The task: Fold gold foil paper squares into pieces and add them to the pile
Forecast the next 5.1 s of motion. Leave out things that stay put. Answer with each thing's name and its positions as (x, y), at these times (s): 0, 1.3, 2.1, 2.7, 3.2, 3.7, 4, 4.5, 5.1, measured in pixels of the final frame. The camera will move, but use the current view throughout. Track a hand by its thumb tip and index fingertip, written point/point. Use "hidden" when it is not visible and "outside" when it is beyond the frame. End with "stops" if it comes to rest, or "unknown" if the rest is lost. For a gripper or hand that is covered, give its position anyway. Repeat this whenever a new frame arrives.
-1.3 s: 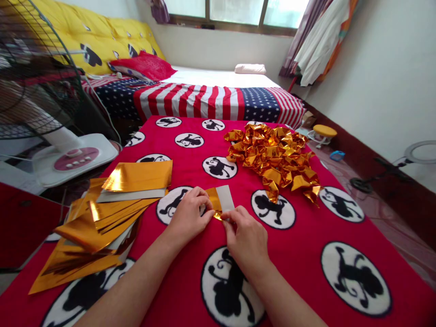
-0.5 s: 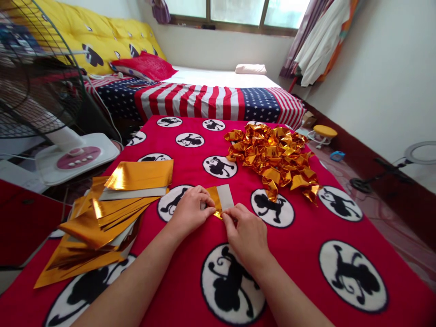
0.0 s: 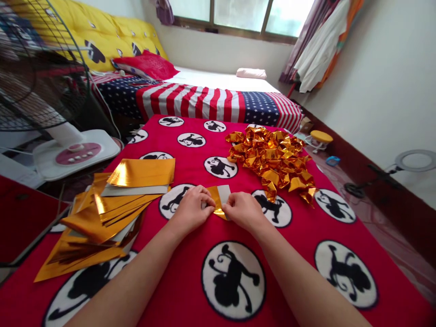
folded gold foil paper with white strip: (218, 201) (220, 203) (224, 209) (225, 207) (221, 199) stops
left hand: (212, 207)/(216, 208) (211, 208)/(216, 210) (211, 208)/(214, 207) (221, 218)/(224, 221) (216, 210)/(221, 212) (218, 216)/(222, 219) stops
right hand: (226, 206)/(228, 211) (236, 222)/(236, 221) (217, 196)/(217, 191) (240, 203)/(241, 199) (236, 211)/(235, 204) (238, 215)/(231, 207) (235, 211)/(228, 212) (228, 207)/(225, 209) (225, 204)/(228, 208)

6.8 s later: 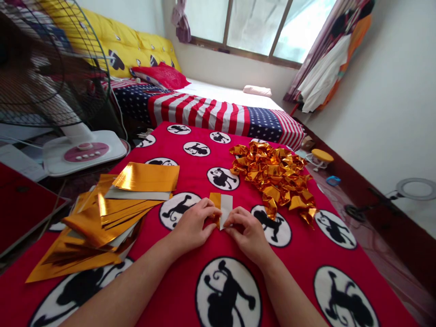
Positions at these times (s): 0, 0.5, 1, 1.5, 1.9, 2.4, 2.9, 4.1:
left hand: (213, 223)/(223, 218) (211, 223)/(216, 226) (213, 225)/(218, 229) (213, 227)/(218, 234) (212, 231)/(216, 235) (213, 228)/(217, 231) (212, 223)/(214, 229) (213, 223)/(215, 227)
right hand: (229, 228)/(226, 229) (226, 227)/(226, 230) (224, 246)/(218, 234) (215, 257)/(216, 231) (215, 259)/(216, 234) (217, 259)/(216, 235) (224, 255)/(218, 237) (225, 234)/(225, 239)

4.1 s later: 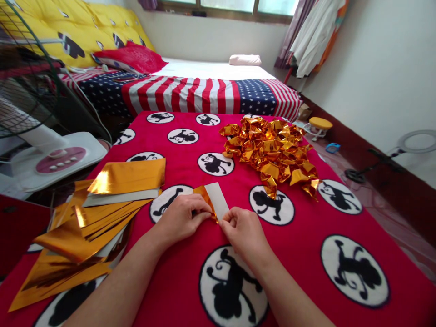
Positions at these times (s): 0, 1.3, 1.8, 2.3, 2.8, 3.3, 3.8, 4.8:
left hand: (209, 213)/(212, 217) (209, 214)/(209, 217) (209, 214)/(208, 218) (209, 213)/(210, 215) (210, 212)/(213, 214) (205, 211)/(214, 215) (212, 214)/(215, 215) (213, 221)/(218, 221)
right hand: (224, 222)/(224, 227) (222, 220)/(225, 227) (223, 221)/(224, 227) (223, 220)/(224, 227) (221, 214)/(224, 228) (218, 219)/(226, 226) (238, 215)/(235, 213) (225, 217)/(219, 218)

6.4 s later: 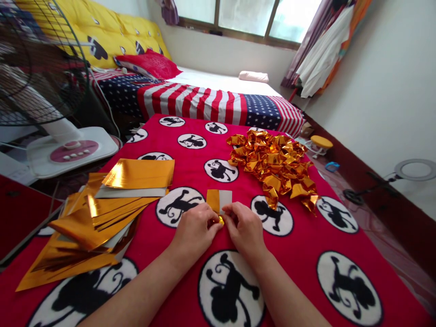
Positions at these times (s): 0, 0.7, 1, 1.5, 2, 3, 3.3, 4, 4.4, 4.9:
folded gold foil paper with white strip: (219, 205) (219, 205) (220, 205) (219, 205) (219, 204) (220, 206) (219, 205) (228, 214) (230, 220) (226, 235)
right hand: (228, 216)/(224, 213) (228, 216)/(225, 214) (229, 216)/(225, 214) (232, 208)/(233, 209) (231, 208)/(233, 211) (225, 218)/(227, 216) (225, 218)/(227, 217) (233, 197)/(234, 187) (238, 209)/(235, 207) (238, 227)/(238, 228)

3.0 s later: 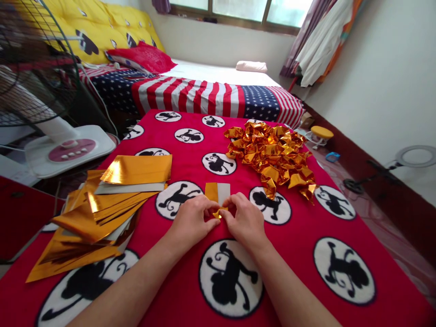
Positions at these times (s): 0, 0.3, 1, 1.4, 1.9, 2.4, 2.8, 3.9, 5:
folded gold foil paper with white strip: (218, 198) (217, 197) (226, 205) (228, 211) (225, 225) (223, 225) (221, 228) (211, 208) (224, 197)
left hand: (215, 218)/(221, 212) (219, 218)/(219, 214) (211, 210)/(220, 217) (216, 208)/(221, 211) (217, 210)/(223, 214) (214, 210)/(218, 199) (216, 211)/(216, 209) (205, 191)/(204, 193) (220, 207)/(224, 202)
right hand: (223, 210)/(225, 208) (224, 210)/(225, 208) (231, 189)/(232, 179) (236, 200)/(233, 199) (237, 217)/(236, 218) (224, 207)/(227, 205) (224, 209)/(227, 212) (231, 211)/(223, 205) (235, 206)/(229, 209)

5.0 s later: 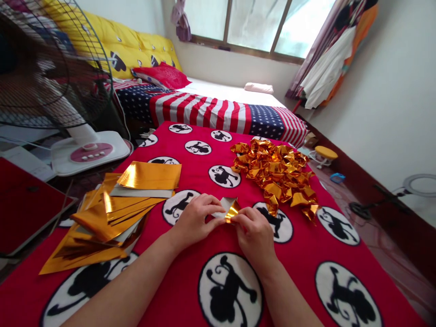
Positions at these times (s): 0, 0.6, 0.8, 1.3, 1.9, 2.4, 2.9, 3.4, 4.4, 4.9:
left hand: (224, 219)/(228, 214) (218, 223)/(220, 227) (219, 222)/(220, 227) (219, 221)/(217, 226) (218, 219)/(217, 226) (218, 221)/(223, 217) (219, 221)/(226, 218) (219, 221)/(219, 222) (204, 213)/(218, 213) (210, 210)/(217, 216)
right hand: (238, 219)/(231, 222) (234, 222)/(229, 226) (233, 220)/(232, 227) (232, 218)/(233, 223) (231, 218)/(232, 224) (231, 218)/(231, 222) (233, 217)/(231, 218) (229, 217)/(226, 215) (227, 217)/(218, 223) (227, 211)/(224, 216)

